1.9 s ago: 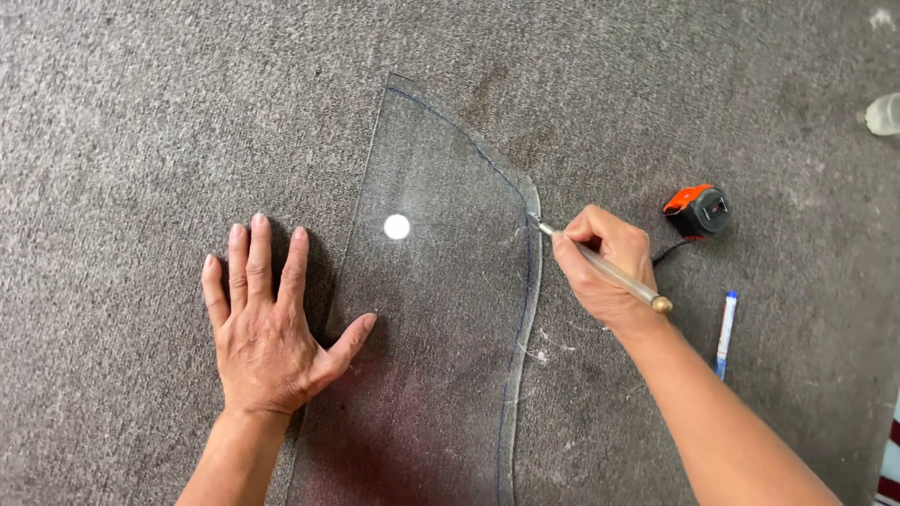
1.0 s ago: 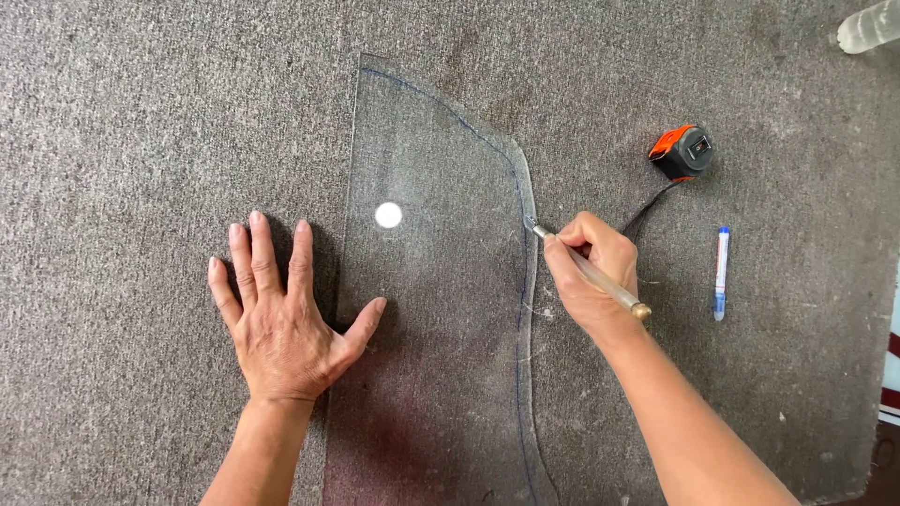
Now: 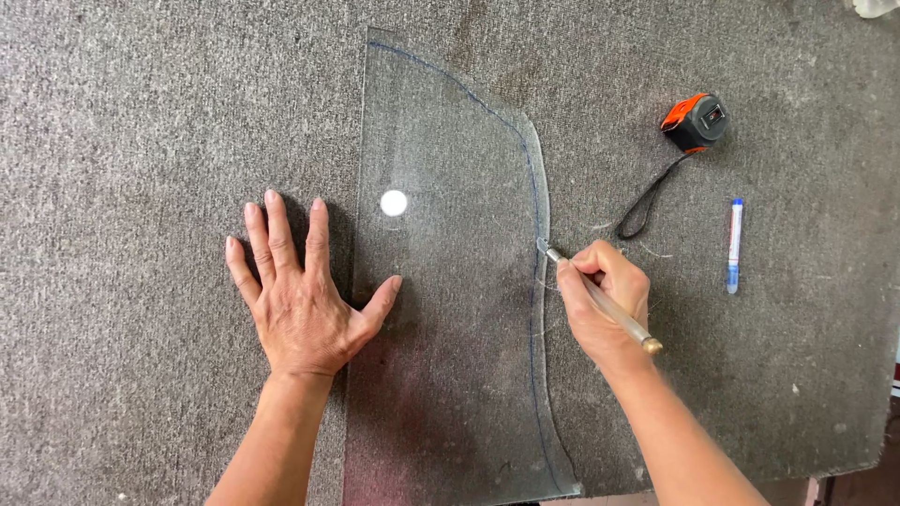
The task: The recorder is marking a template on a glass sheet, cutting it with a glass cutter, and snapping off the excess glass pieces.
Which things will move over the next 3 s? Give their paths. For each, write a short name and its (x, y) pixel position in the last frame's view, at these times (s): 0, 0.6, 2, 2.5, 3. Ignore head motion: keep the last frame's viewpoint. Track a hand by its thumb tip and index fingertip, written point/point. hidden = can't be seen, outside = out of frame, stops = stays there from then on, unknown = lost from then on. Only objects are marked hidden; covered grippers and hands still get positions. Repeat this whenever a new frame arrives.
glass cutter with brass end: (602, 298) (593, 346) (592, 418) (593, 444) (596, 482)
right hand: (561, 263)/(573, 285) (557, 306)/(565, 330) (552, 376)/(565, 400) (553, 401)/(570, 426) (555, 436)/(574, 457)

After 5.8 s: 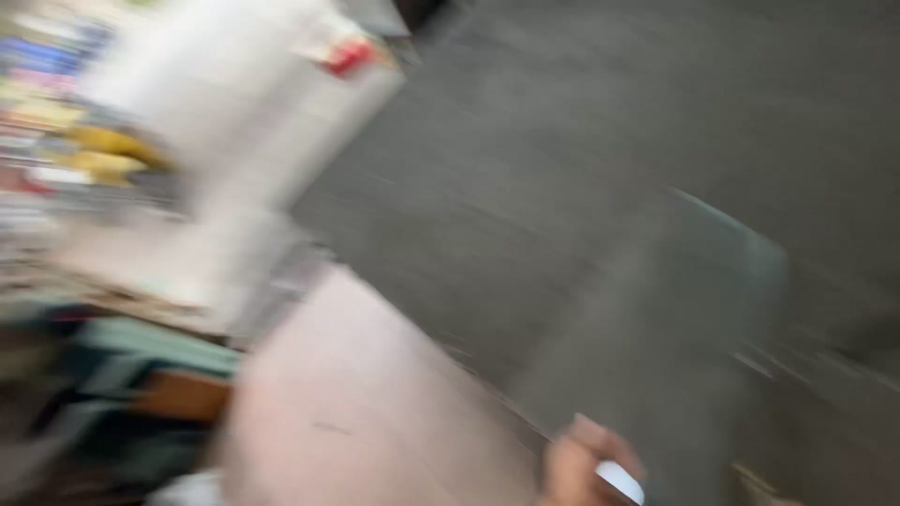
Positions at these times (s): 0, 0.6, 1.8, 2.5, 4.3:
glass cutter with brass end: hidden outside (736, 500) (753, 497) (698, 202)
curved glass sheet: (661, 337) (585, 320) (589, 315) (587, 315) (538, 297)
left hand: (534, 403)/(551, 425) (544, 396)/(556, 405) (554, 391)/(572, 400) (649, 434)/(675, 489) unknown

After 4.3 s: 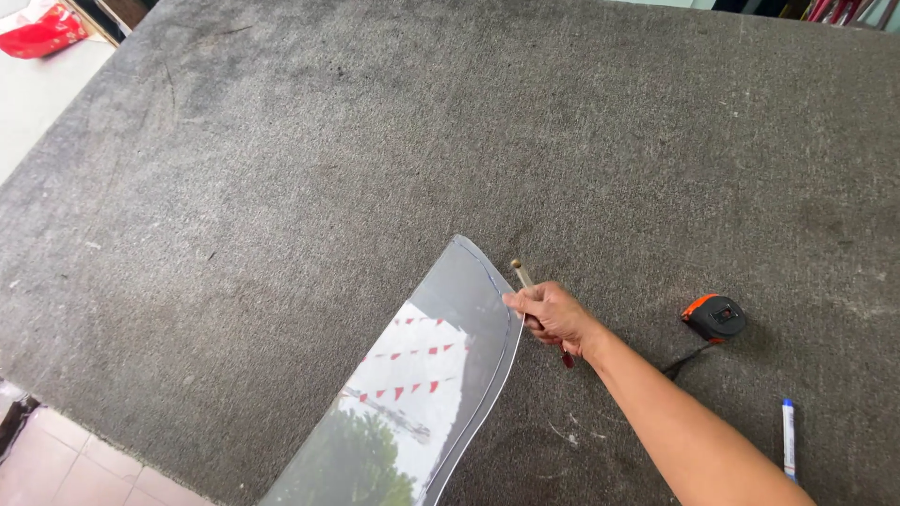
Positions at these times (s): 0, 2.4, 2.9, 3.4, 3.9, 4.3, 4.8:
glass cutter with brass end: (539, 306) (567, 386) (604, 401) (705, 481) (708, 505) stops
curved glass sheet: (401, 401) hidden hidden (407, 410) (422, 388) (429, 390) (426, 410)
blue and white marker: (789, 443) (789, 443) (789, 443) (789, 443) (789, 443) (787, 456) (594, 485)
right hand: (509, 294)/(528, 317) (552, 382)/(573, 396) (583, 398)/(610, 407) (704, 501)/(721, 478) outside (773, 472)/(807, 481) (569, 504)/(560, 502)

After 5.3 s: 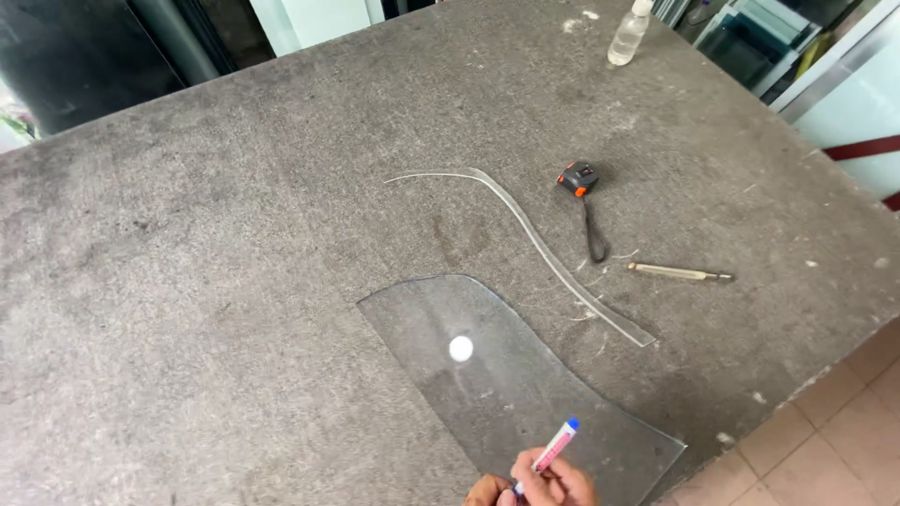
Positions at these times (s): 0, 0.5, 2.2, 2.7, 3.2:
blue and white marker: (551, 451) (420, 360) (377, 295) (378, 295) (380, 302)
blue marker cap: hidden (249, 383) hidden hidden (226, 376)
left hand: (507, 478)/(506, 483) (264, 375)/(251, 383) unknown
right hand: (527, 464)/(529, 469) (424, 363)/(421, 351) (373, 307)/(378, 301) stops

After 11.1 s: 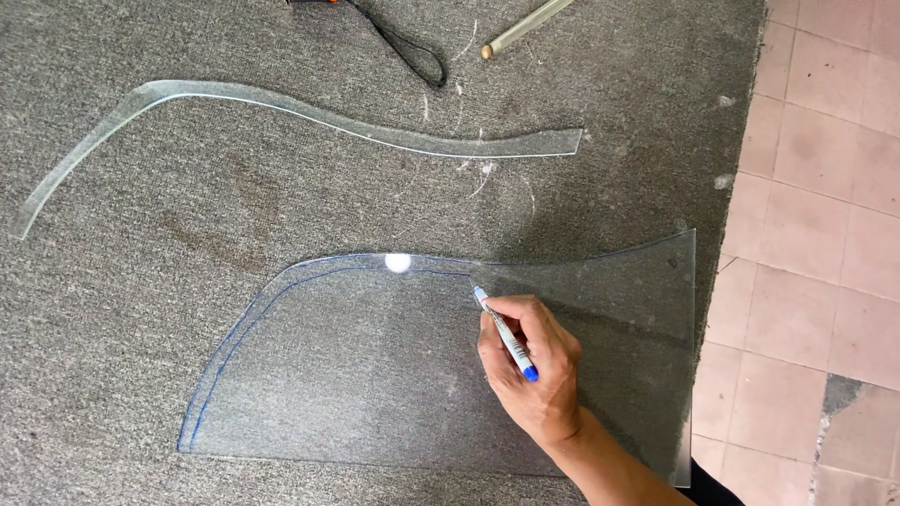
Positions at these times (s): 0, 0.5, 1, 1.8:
blue and white marker: (506, 335) (553, 331) (572, 330) (559, 329)
blue marker cap: hidden hidden outside (431, 429)
right hand: (480, 317)/(489, 303) (527, 313)/(537, 299) (548, 323)/(562, 304) (537, 316)/(546, 298)

